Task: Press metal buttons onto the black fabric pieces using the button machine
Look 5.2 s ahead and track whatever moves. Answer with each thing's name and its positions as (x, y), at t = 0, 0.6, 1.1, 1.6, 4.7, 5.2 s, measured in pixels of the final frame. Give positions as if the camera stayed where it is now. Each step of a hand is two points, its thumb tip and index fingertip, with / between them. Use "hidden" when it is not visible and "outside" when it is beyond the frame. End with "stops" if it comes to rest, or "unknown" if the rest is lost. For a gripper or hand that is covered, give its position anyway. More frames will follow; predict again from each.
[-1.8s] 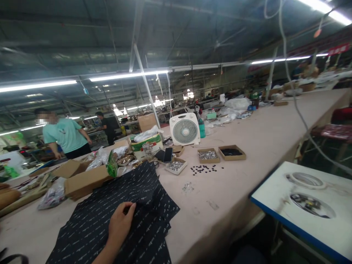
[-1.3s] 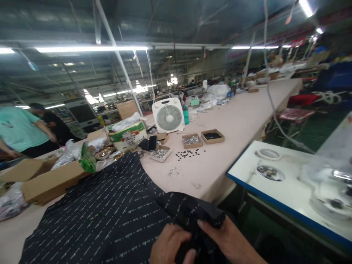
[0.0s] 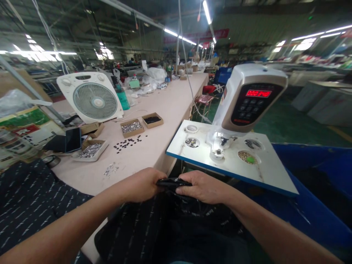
black fabric piece with white lettering: (168, 217) (186, 212) (192, 224) (188, 220) hidden (188, 225)
small metal button part: hidden hidden hidden hidden (132, 152) (197, 226)
left hand: (164, 190)/(161, 195) (166, 182)/(170, 186) (186, 201)/(185, 200) (185, 195)/(186, 195) unknown
right hand: (177, 190)/(182, 195) (194, 200)/(193, 196) (198, 196)/(195, 194) (193, 189)/(191, 188) (134, 152)/(133, 153) (198, 227)/(197, 216)

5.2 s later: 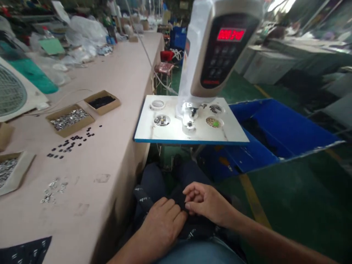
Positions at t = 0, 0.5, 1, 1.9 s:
black fabric piece with white lettering: (177, 207) (186, 219) (184, 222) (181, 218)
small metal button part: (185, 205) (190, 220) (187, 224) hidden
left hand: (182, 220)/(185, 218) (183, 232)/(190, 230) (179, 232)/(187, 231) (174, 223)/(176, 226)
right hand: (186, 206)/(184, 195) (193, 222)/(186, 209) (191, 224)/(181, 213) (188, 229)/(173, 211)

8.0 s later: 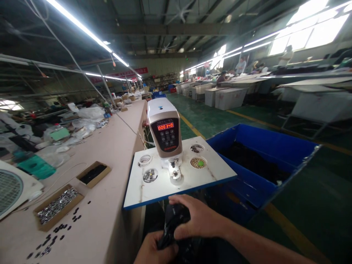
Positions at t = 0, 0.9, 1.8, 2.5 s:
black fabric piece with white lettering: (174, 226) (181, 208) (178, 197) (178, 198)
right hand: (176, 234)/(168, 200) (179, 185)/(182, 188) (175, 171)/(178, 173) (175, 169)/(176, 170)

